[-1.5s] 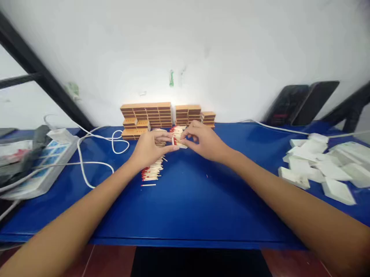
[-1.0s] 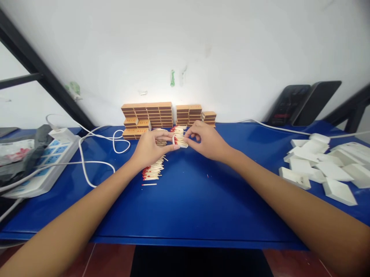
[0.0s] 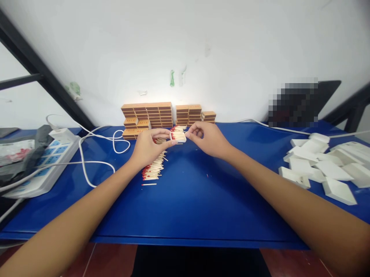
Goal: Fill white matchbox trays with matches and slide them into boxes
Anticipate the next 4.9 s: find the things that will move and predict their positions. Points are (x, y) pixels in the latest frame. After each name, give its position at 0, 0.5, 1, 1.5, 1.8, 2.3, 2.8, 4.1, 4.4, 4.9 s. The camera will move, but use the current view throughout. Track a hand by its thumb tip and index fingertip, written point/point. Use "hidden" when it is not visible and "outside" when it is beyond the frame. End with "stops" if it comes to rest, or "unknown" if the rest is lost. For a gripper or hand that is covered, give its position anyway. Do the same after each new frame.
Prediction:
white matchbox tray full of matches: (179, 136) (180, 138) (171, 132) (170, 130) (171, 130) (171, 131) (171, 132) (173, 133) (168, 129) (168, 131)
left hand: (179, 143)/(172, 135) (181, 145)/(175, 137) (172, 136)/(165, 130) (172, 135)/(165, 129) (172, 134)/(165, 129) (172, 135)/(165, 129) (172, 137)/(165, 130) (174, 138)/(167, 131) (170, 133)/(163, 129) (170, 135)/(164, 130)
right hand: (186, 134)/(189, 137) (183, 139)/(186, 140) (183, 143)/(183, 144) (184, 141)/(183, 143) (183, 141)/(182, 142) (184, 142)/(183, 144) (182, 143)/(184, 145) (185, 133)/(185, 136) (181, 141)/(179, 143) (182, 144)/(182, 146)

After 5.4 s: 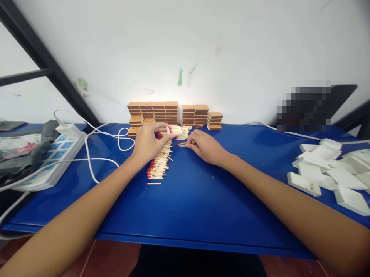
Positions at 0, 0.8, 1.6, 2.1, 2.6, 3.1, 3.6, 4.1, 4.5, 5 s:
white matchbox tray full of matches: (175, 131) (174, 131) (183, 136) (173, 129) (174, 129) (174, 130) (181, 136) (178, 133) (172, 128) (172, 131)
left hand: (176, 135)/(170, 130) (176, 136)/(170, 129) (183, 143)/(178, 134) (173, 133)/(167, 127) (173, 133)/(168, 128) (174, 134)/(168, 128) (181, 141)/(175, 134) (177, 138)/(172, 131) (172, 132)/(166, 127) (173, 135)/(167, 129)
right hand: (187, 144)/(188, 147) (187, 145)/(187, 146) (188, 136)/(188, 139) (187, 142)/(185, 143) (186, 141)/(183, 143) (188, 144)/(189, 145) (188, 136)/(190, 138) (189, 134)/(188, 137) (185, 142)/(183, 143) (188, 143)/(188, 147)

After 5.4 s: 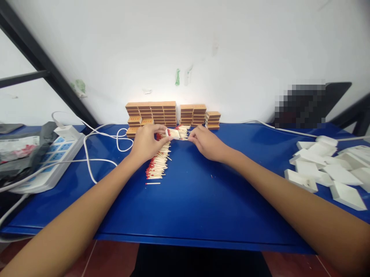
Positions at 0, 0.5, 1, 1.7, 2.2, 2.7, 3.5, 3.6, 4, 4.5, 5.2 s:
white matchbox tray full of matches: (173, 134) (181, 136) (181, 135) (180, 135) (176, 128) (180, 129) (181, 130) (182, 131) (182, 132) (179, 138) hidden
orange matchbox sleeve: (213, 114) (213, 114) (213, 114) (212, 112) (199, 120) (197, 126) (197, 127) (197, 128) (196, 129) (187, 133) (192, 142)
left hand: (174, 138)/(169, 131) (182, 142)/(177, 135) (183, 142)/(176, 134) (181, 140)/(175, 133) (177, 133)/(169, 126) (180, 135)/(172, 128) (181, 136)/(174, 129) (182, 137)/(174, 130) (183, 140)/(176, 131) (188, 145)/(175, 136) (187, 150)/(188, 138)
right hand: (191, 138)/(190, 142) (187, 138)/(187, 140) (188, 134)/(189, 135) (214, 112)/(218, 117) (208, 114)/(212, 123) (200, 124)/(204, 137) (200, 125)/(204, 138) (200, 126)/(203, 139) (198, 127)/(203, 137) (190, 136)/(187, 125) (185, 149)/(189, 138)

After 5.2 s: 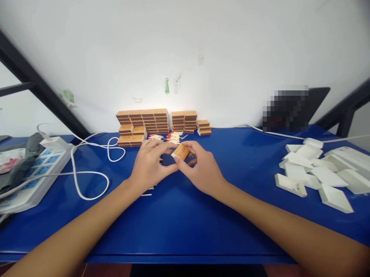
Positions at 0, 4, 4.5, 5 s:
orange matchbox sleeve: (182, 152) hidden hidden (136, 127)
white matchbox tray with dark mark: (298, 188) hidden (291, 186) (180, 167)
left hand: (178, 159)/(178, 147) (149, 133)/(149, 125) (163, 142)/(166, 133) (180, 168)/(178, 156)
right hand: (176, 158)/(180, 147) (261, 199)/(269, 197) (267, 179)/(265, 172) (181, 150)/(180, 150)

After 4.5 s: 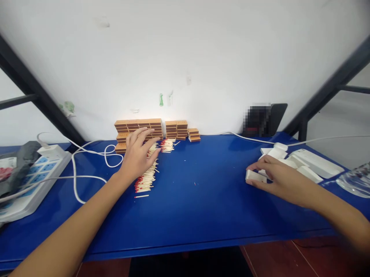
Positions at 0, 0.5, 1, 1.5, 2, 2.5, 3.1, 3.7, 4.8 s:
white matchbox tray with dark mark: (259, 179) (177, 168) (177, 169) (169, 164) (167, 162) (166, 161) (164, 156) (156, 143) (159, 148)
left hand: (159, 148)/(161, 140) (174, 170)/(172, 160) (175, 176)/(172, 167) (167, 169)/(163, 162) (164, 168)/(161, 161) (164, 167)/(161, 160) (163, 162)/(158, 156) (154, 148)/(148, 147) (157, 154)/(154, 147)
right hand: (246, 177)/(245, 172) (175, 155)/(174, 155) (180, 147)/(184, 148) (176, 144)/(173, 144) (168, 153)/(170, 153) (170, 153)/(172, 155) (169, 156)/(170, 158) (170, 152)/(169, 153) (170, 148)/(171, 149)

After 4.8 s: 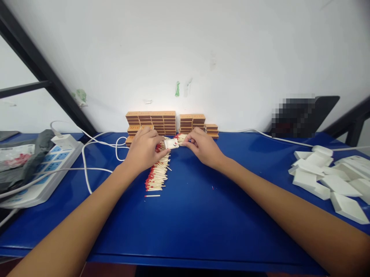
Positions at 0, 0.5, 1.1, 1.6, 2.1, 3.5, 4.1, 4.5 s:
red-tipped match: hidden hidden hidden hidden hidden hidden (182, 150) (177, 156)

